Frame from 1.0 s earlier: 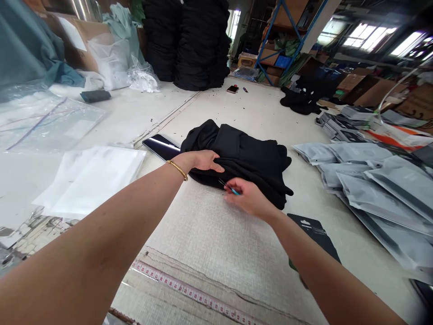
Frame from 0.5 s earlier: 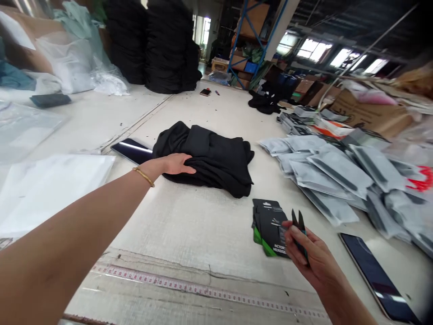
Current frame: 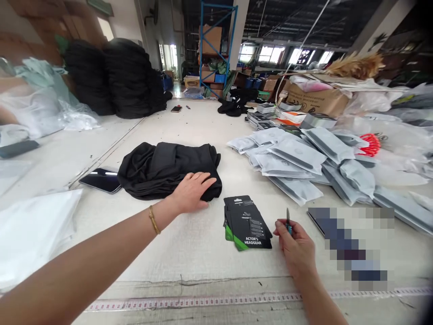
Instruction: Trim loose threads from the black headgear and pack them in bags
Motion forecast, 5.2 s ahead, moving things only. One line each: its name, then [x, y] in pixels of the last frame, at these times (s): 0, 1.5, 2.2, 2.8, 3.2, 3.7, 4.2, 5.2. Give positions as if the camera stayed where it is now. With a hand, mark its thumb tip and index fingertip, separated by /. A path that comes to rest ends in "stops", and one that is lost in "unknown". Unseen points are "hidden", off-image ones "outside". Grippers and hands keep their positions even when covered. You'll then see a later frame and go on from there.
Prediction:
blue-handled thread snips: [289, 226] [275, 227] [228, 251] [181, 233] [161, 249] outside outside outside
stack of black headgear: [170, 171] [168, 175] [138, 216] [138, 216] [136, 226] [117, 257] [119, 251] [120, 251]
left hand: [207, 202]/[214, 181] [184, 205]/[197, 193] [15, 275]/[45, 253] [117, 285]/[111, 296] [80, 311]/[74, 322] outside outside outside
right hand: [276, 221]/[278, 222] [266, 226]/[266, 226] [216, 254]/[221, 242] [162, 243]/[175, 224] [144, 262]/[164, 248] outside outside outside

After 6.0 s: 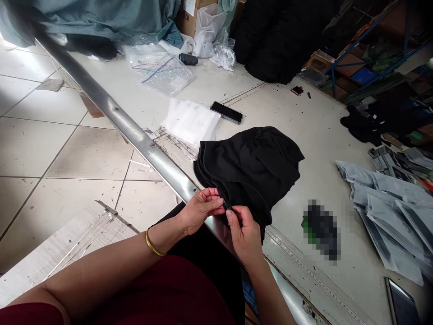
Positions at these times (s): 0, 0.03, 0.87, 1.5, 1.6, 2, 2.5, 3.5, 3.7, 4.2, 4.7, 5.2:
blue-handled thread snips: [229, 209] [229, 209] [231, 208] [243, 202] [245, 202] [234, 198] [241, 204] [232, 213] [234, 213] [236, 208] [295, 249] [276, 230]
left hand: [227, 199]/[220, 195] [227, 200]/[220, 195] [228, 202]/[221, 196] [228, 202]/[221, 196] [228, 201]/[221, 196] [229, 202]/[223, 197] [226, 198]/[220, 198] [225, 197]/[218, 197] [225, 197]/[218, 197] [229, 200]/[224, 200] [237, 220]/[230, 216] [236, 216]/[232, 213]
right hand: [230, 212]/[229, 211] [230, 212]/[229, 211] [231, 211]/[230, 211] [244, 208]/[239, 208] [244, 210]/[240, 208] [228, 199]/[234, 192] [247, 210]/[240, 208] [231, 215]/[230, 215] [240, 212]/[238, 213] [229, 207]/[234, 196] [280, 246]/[279, 238] [266, 230]/[267, 219]

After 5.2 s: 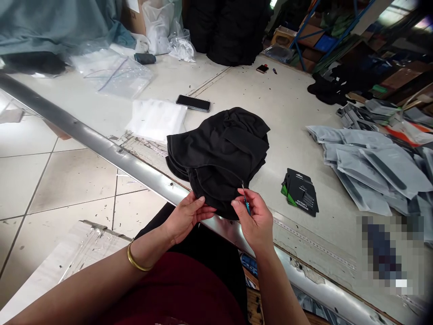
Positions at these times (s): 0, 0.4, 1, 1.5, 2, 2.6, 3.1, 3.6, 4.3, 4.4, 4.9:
blue-handled thread snips: [246, 200] [221, 208] [219, 205] [217, 204] [216, 203] [262, 192] [244, 192] [235, 201] [232, 204] stops
left hand: [208, 197]/[207, 196] [206, 193]/[204, 191] [207, 192]/[204, 191] [207, 192]/[205, 192] [211, 204]/[206, 193] [203, 204]/[195, 202] [220, 194]/[217, 197] [219, 190]/[211, 193] [217, 193]/[207, 192] stops
right hand: [236, 201]/[238, 192] [220, 210]/[221, 206] [216, 209]/[219, 206] [218, 207]/[221, 209] [215, 205]/[218, 207] [251, 193]/[257, 190] [238, 194]/[243, 189] [234, 205]/[233, 202] [227, 206]/[229, 205] stops

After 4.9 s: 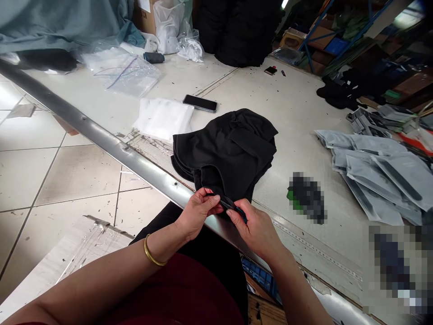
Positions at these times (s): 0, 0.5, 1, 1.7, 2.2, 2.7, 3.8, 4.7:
blue-handled thread snips: [234, 208] [231, 208] [233, 208] [233, 209] [256, 200] [303, 198] [260, 187] [260, 187]
left hand: [223, 196]/[212, 194] [222, 197]/[211, 196] [223, 198]/[212, 196] [222, 198]/[212, 196] [223, 198]/[213, 198] [235, 210]/[229, 217] [185, 145]/[189, 147] [191, 136]/[185, 144]
right hand: [230, 211]/[233, 209] [229, 213]/[232, 211] [230, 209]/[230, 213] [230, 211]/[230, 210] [252, 203]/[249, 199] [280, 196]/[286, 194] [250, 187]/[252, 187] [250, 186]/[253, 186]

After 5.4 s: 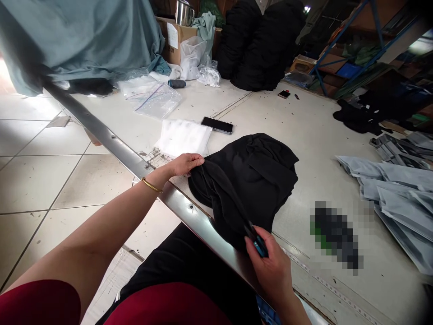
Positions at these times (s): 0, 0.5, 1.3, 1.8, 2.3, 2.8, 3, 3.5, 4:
blue-handled thread snips: [257, 241] [278, 216] [253, 235] [274, 219] [264, 233] [229, 232] [241, 216] [242, 228] [235, 224]
left hand: [208, 161]/[203, 167] [207, 164]/[205, 166] [204, 170]/[206, 167] [210, 161]/[205, 167] [210, 162]/[206, 166] [214, 199]/[212, 193] [221, 208]/[216, 200] stops
right hand: [249, 238]/[254, 227] [268, 215]/[271, 213] [246, 237]/[254, 221] [261, 220]/[264, 214] [254, 229]/[258, 221] [230, 233]/[228, 221] [234, 215]/[235, 205] [230, 226]/[230, 216] [228, 226]/[227, 217]

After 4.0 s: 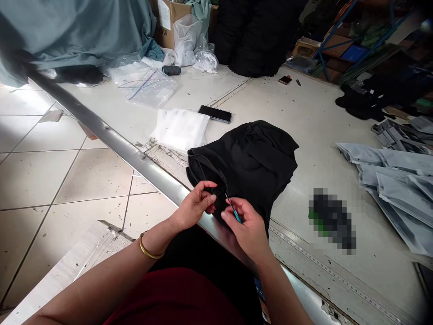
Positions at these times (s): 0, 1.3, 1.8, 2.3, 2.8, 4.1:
blue-handled thread snips: [235, 211] [260, 235] [297, 211] [287, 202] [286, 202] [312, 216]
stack of black headgear: [244, 171] [247, 172] [247, 175] [245, 176] [247, 177] [254, 172]
left hand: [219, 194]/[216, 188] [221, 176]/[228, 172] [205, 181]/[211, 172] [205, 151]/[201, 157] [197, 145]/[199, 149] [235, 164]/[235, 156]
right hand: [227, 213]/[227, 205] [256, 228]/[261, 215] [283, 209]/[289, 204] [275, 200]/[279, 198] [274, 200]/[278, 198] [296, 208]/[301, 205]

